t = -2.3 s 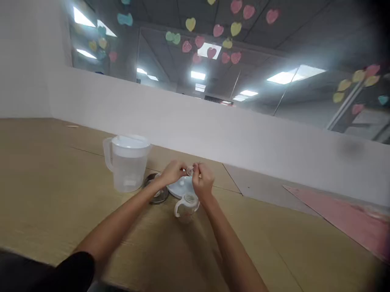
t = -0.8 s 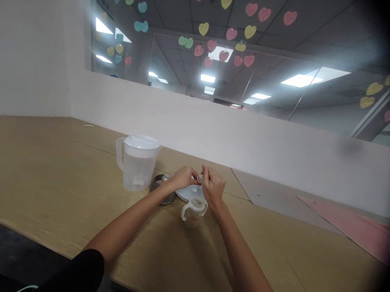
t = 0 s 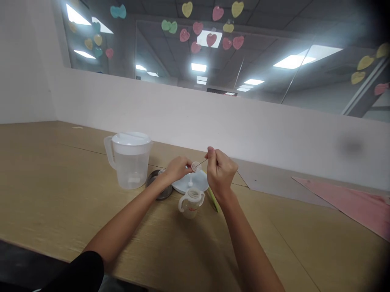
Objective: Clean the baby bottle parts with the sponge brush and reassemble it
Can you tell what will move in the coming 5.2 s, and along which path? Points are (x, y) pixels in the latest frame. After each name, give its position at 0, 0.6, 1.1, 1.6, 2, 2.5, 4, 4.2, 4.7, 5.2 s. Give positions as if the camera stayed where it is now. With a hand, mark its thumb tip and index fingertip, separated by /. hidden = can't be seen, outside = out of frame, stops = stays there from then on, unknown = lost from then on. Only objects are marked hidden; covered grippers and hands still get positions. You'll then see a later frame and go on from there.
clear nipple with straw: (194, 167) (192, 165) (191, 164) (205, 161) (202, 168) hidden (194, 163) (195, 163) (199, 166) (198, 172)
white screw collar ring: hidden hidden hidden hidden hidden (159, 188) (196, 166) (196, 166) (200, 170) (191, 172)
thin wire straw brush: (202, 162) (210, 164) (201, 172) (195, 175) (189, 177) (180, 181) stops
left hand: (195, 169)/(190, 172) (180, 178)/(183, 179) (192, 168)/(193, 168) (208, 168)/(207, 169) (197, 173)/(194, 178) (166, 181)/(166, 175) (191, 159)/(189, 161) (190, 158)/(189, 159) (201, 165)/(201, 165) (193, 203)/(188, 183)
right hand: (211, 148)/(206, 161) (223, 146)/(217, 157) (206, 169)/(210, 179) (213, 147)/(205, 159) (195, 168)/(195, 169) (194, 185)/(188, 176) (194, 170)/(186, 159) (193, 169)/(187, 159) (196, 169)/(196, 167) (184, 171)/(187, 173)

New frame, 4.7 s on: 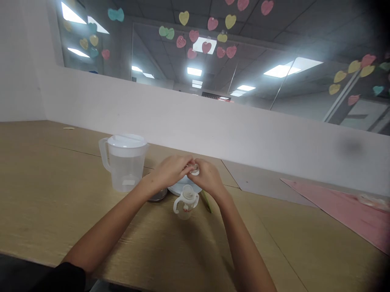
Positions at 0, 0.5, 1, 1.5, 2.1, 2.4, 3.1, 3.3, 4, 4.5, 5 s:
clear nipple with straw: (194, 168) (193, 174) (193, 179) (192, 185) stops
white screw collar ring: (194, 171) (185, 174) (188, 191) (189, 190) (187, 195) (187, 193) (186, 196) (186, 196) (187, 196) (187, 196) (190, 194)
clear dome bottle cap: (158, 181) (158, 181) (158, 181) (158, 181) (158, 181) (158, 181) (158, 181) (158, 181) (157, 181) (158, 171) (188, 178)
left hand: (195, 167)/(195, 167) (187, 204)/(183, 184) (187, 204)/(184, 185) (187, 205)/(186, 188) (187, 205)/(185, 188) (188, 205)/(185, 186) (188, 204)/(184, 188) (187, 207)/(183, 185) (158, 179)/(160, 172) (159, 170)/(157, 160) (181, 194)/(174, 171)
right hand: (190, 170)/(190, 168) (180, 172)/(181, 174) (184, 186)/(187, 188) (191, 186)/(189, 183) (180, 177)/(191, 184) (191, 185)/(186, 182) (180, 187)/(186, 181) (177, 187)/(188, 182) (179, 184)/(188, 185) (180, 183)/(188, 182) (185, 185)/(182, 173)

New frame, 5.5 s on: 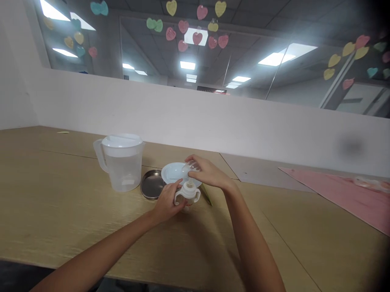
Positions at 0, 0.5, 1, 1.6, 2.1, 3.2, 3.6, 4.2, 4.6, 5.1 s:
clear dome bottle cap: (190, 170) (189, 181) (190, 182) (189, 182) (190, 182) (190, 182) (191, 182) (190, 182) (191, 179) (191, 178)
left hand: (186, 200)/(183, 179) (187, 200)/(185, 181) (188, 200)/(187, 185) stops
right hand: (191, 172)/(186, 162) (188, 188)/(185, 179) (191, 194)/(185, 182) (190, 194)/(184, 179) (191, 195)/(186, 181) (192, 195)/(187, 182) (192, 195)/(187, 182) (190, 196)/(187, 181) (188, 189)/(186, 176) (190, 188)/(187, 176)

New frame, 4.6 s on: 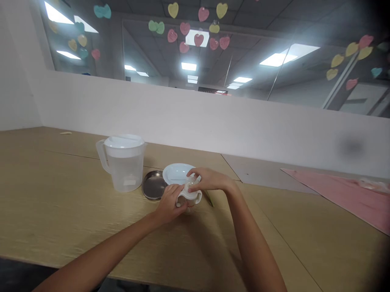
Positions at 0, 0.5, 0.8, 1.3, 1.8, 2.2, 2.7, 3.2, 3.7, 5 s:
clear nipple with straw: (191, 183) (191, 183) (191, 183) (191, 183) (191, 183) (191, 183) (191, 183) (191, 183) hidden (198, 157)
white screw collar ring: (190, 191) (190, 191) (190, 191) (190, 191) (190, 191) (190, 191) (190, 191) (190, 191) (190, 191) (197, 161)
clear dome bottle cap: (193, 180) (193, 179) (190, 182) (192, 181) (192, 180) (195, 171) (196, 171) hidden hidden hidden
left hand: (188, 201)/(189, 187) (187, 201)/(188, 187) (191, 205)/(188, 184) (190, 205)/(188, 184) (191, 205)/(187, 186) (191, 206)/(188, 186) (192, 206)/(188, 184) (191, 206)/(187, 185) (191, 205)/(187, 187) (185, 180)/(186, 168)
right hand: (190, 190)/(187, 177) (192, 188)/(188, 177) (189, 191)/(186, 179) (187, 188)/(187, 183) (187, 187)/(187, 178) (191, 182)/(188, 170) (192, 173)/(195, 167) (189, 183)/(187, 179) (186, 190)/(188, 185) (203, 155)/(199, 151)

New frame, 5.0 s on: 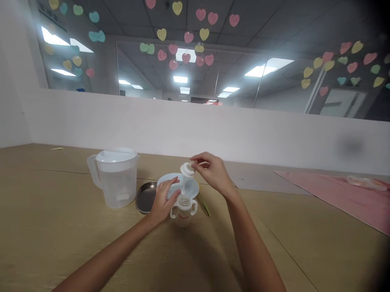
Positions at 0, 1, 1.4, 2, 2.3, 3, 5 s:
translucent plastic pitcher: (118, 178) (118, 178) (118, 178) (118, 178) (118, 178) (118, 178) (126, 173)
clear nipple with straw: (189, 166) (184, 178) (177, 181) hidden hidden (176, 183) hidden
white screw collar ring: (187, 170) (182, 181) (175, 185) (175, 188) (174, 187) (174, 188) (176, 195)
left hand: (179, 190)/(179, 177) (176, 187)/(174, 175) (179, 189)/(175, 178) (180, 192)/(179, 179) (178, 191)/(176, 178) (176, 191)/(175, 179) (114, 153)/(110, 160)
right hand: (194, 164)/(190, 160) (186, 176)/(184, 174) (179, 183)/(177, 177) (180, 186)/(176, 185) (179, 182)/(175, 182) (179, 181)/(176, 180) (219, 198)/(217, 202)

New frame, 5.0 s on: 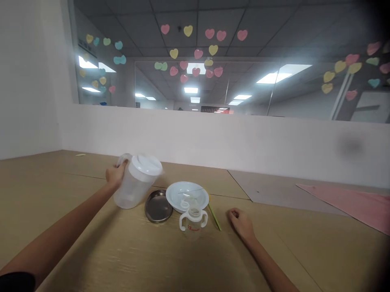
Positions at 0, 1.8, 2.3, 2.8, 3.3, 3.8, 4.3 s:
translucent plastic pitcher: (136, 180) hidden hidden (129, 184) stops
yellow sponge brush with green handle: (214, 217) (214, 217) (214, 217) (209, 210) (231, 196) (224, 194) (206, 192)
right hand: (230, 212)/(227, 216) (228, 214)/(225, 217) (224, 210)/(222, 213) (211, 212)/(212, 214) (229, 206)/(227, 203) (224, 204)/(221, 201) (214, 202)/(212, 201)

